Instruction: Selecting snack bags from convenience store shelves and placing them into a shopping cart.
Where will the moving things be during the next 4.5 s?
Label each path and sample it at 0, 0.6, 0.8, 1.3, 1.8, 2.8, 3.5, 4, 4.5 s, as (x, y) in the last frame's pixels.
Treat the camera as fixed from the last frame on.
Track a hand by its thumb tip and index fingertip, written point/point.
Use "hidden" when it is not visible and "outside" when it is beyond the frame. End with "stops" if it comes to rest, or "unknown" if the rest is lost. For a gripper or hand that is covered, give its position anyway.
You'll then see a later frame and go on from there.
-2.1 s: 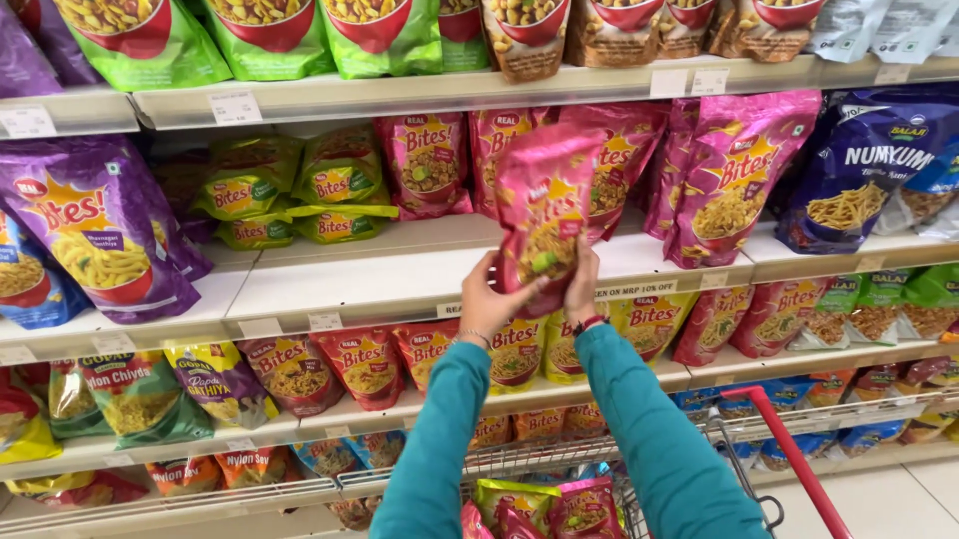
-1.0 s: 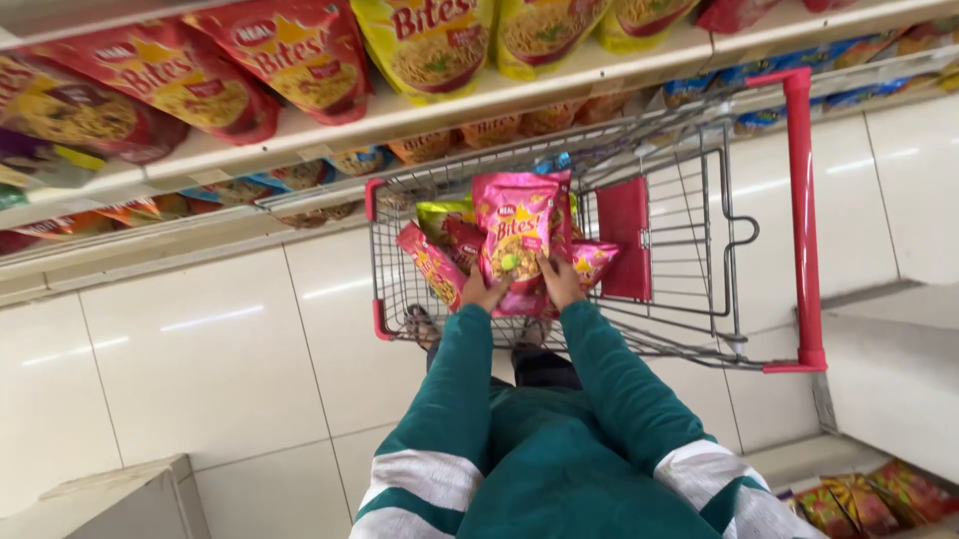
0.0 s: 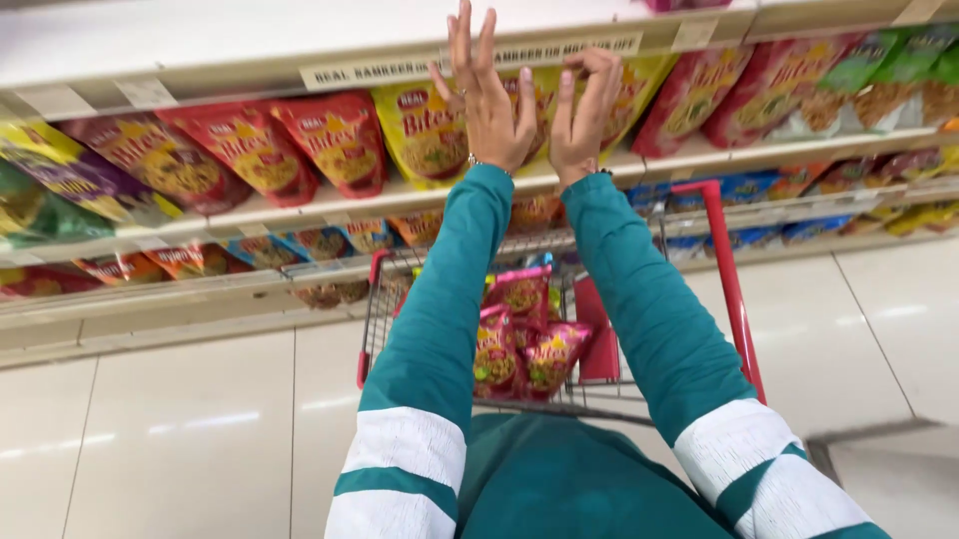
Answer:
pink Bites snack bag: outside outside outside outside outside (541, 280) (522, 287) stops
left hand: (524, 68)/(489, 17) outside outside outside (507, 82)/(469, 57) (525, 303)/(497, 294) (491, 144)/(498, 113) outside outside
right hand: (568, 70)/(570, 64) outside outside outside (574, 87)/(585, 58) (546, 314)/(561, 315) (532, 134)/(529, 117) outside outside

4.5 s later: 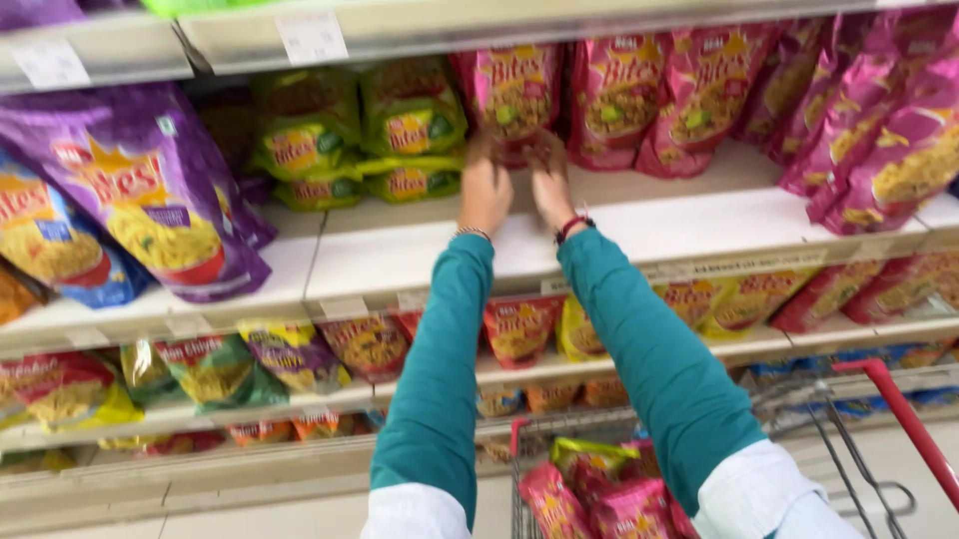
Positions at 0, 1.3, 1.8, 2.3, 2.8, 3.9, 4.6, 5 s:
pink Bites snack bag: (509, 99) (516, 89) (532, 171) (662, 252) (661, 417) (633, 465) stops
lime green Bites snack bag: (411, 112) (411, 112) (411, 112) (411, 112) hidden hidden (412, 91) (412, 99)
left hand: (497, 164)/(488, 121) (520, 135)/(480, 116) (509, 171)/(481, 163) (636, 284)/(579, 239) (654, 438)/(612, 400) (533, 201)/(527, 165) (393, 89)/(387, 67) (417, 101)/(402, 93)
right hand: (525, 151)/(533, 130) (562, 98)/(584, 100) (563, 168)/(581, 190) (683, 260)/(682, 238) (681, 426)/(686, 419) (574, 186)/(575, 162) (457, 87)/(464, 80) (437, 90)/(456, 101)

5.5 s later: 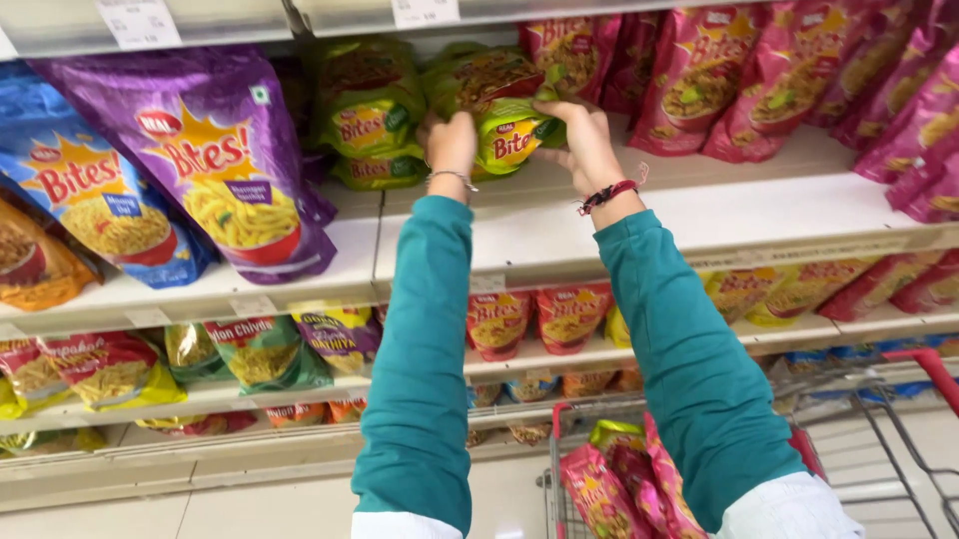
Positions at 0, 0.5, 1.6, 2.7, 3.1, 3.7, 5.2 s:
lime green Bites snack bag: (494, 108) (627, 192) (707, 439) (673, 487) stops
lime green Bites snack bag: (367, 102) (367, 102) (367, 102) (367, 102) (355, 112) (377, 109) (701, 406)
left hand: (458, 112)/(430, 104) (618, 210)/(581, 183) (648, 412)/(645, 388) (366, 141)/(305, 127) (325, 130)/(277, 135) (360, 149)/(331, 140) (697, 430)/(660, 405)
right hand: (543, 103)/(537, 101) (696, 232)/(679, 199) (741, 404)/(758, 384) (445, 141)/(448, 107) (410, 98)/(418, 77) (401, 106)/(416, 69) (717, 423)/(709, 409)

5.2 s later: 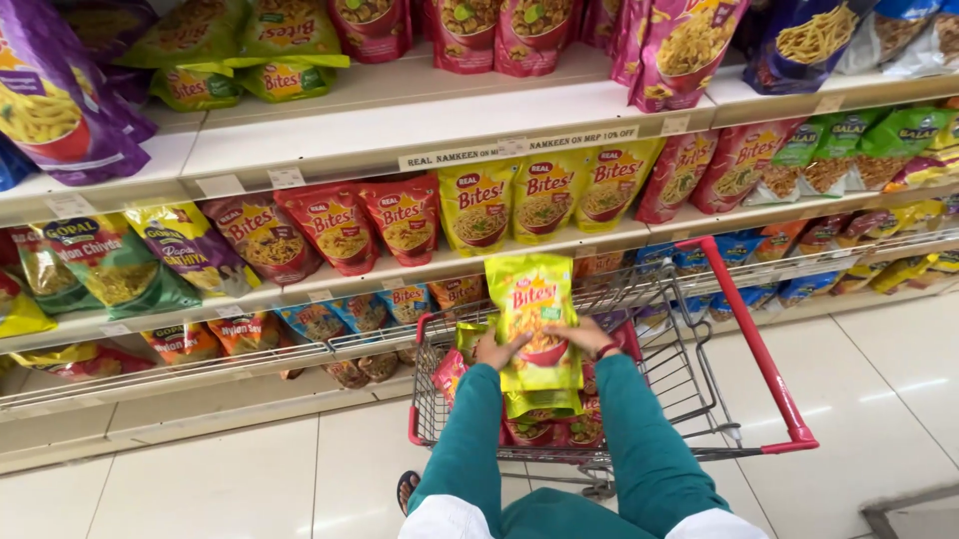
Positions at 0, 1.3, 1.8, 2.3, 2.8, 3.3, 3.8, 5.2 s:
lime green Bites snack bag: (535, 317) (532, 364) stops
stack of lime green Bites snack bags: (288, 48) (288, 48) (299, 60) (288, 58) (300, 112) (331, 135) (465, 219) (466, 340)
left hand: (530, 336)/(510, 324) (339, 122)/(299, 87) (290, 99)/(265, 69) (281, 99)/(286, 84) (312, 157)/(307, 139) (328, 138)/(305, 167) (463, 247)/(421, 224) (452, 363)/(430, 358)
right hand: (544, 327)/(547, 322) (370, 117)/(379, 95) (334, 104)/(371, 59) (344, 106)/(347, 80) (367, 158)/(370, 135) (356, 133)/(362, 142) (495, 253)/(500, 188) (471, 353)/(480, 346)

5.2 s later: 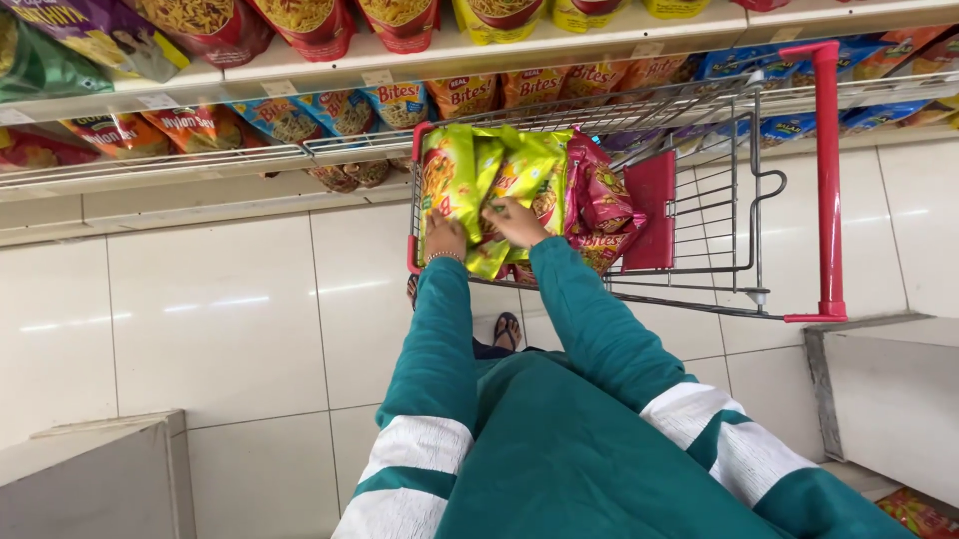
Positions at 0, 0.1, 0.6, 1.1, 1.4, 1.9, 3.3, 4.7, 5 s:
stack of lime green Bites snack bags: (477, 192) (477, 194) (478, 190) (479, 213) stops
stack of lime green Bites snack bags: outside outside outside outside outside outside outside (605, 191) (606, 191)
left hand: (458, 215)/(431, 204) (451, 232)/(437, 214) (467, 202)/(466, 179) (462, 128)/(457, 87) outside outside outside (576, 203)/(533, 168) (591, 199)/(571, 168)
right hand: (483, 212)/(494, 202) (493, 218)/(493, 204) (512, 187)/(519, 157) (503, 116)/(522, 76) outside outside outside (602, 203)/(640, 180) (609, 191)/(613, 185)

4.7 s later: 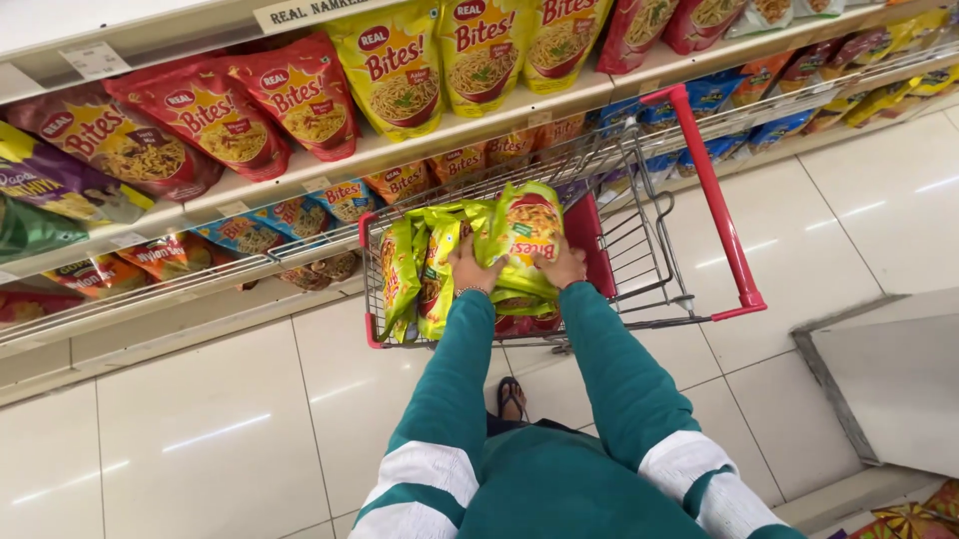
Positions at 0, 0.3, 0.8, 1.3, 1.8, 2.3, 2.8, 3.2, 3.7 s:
stack of lime green Bites snack bags: (523, 244) (528, 245) (536, 261) stops
pink Bites snack bag: outside outside outside outside outside outside outside (486, 172) (495, 252)
left hand: (505, 260)/(464, 239) (512, 253)/(491, 231) (439, 80)/(432, 48) outside outside outside outside/(464, 1) (492, 220)/(483, 209) (494, 284)/(449, 271)
right hand: (530, 255)/(559, 230) (542, 245)/(546, 239) (504, 53)/(504, 25) outside outside outside outside (518, 181)/(516, 174) (504, 283)/(528, 239)

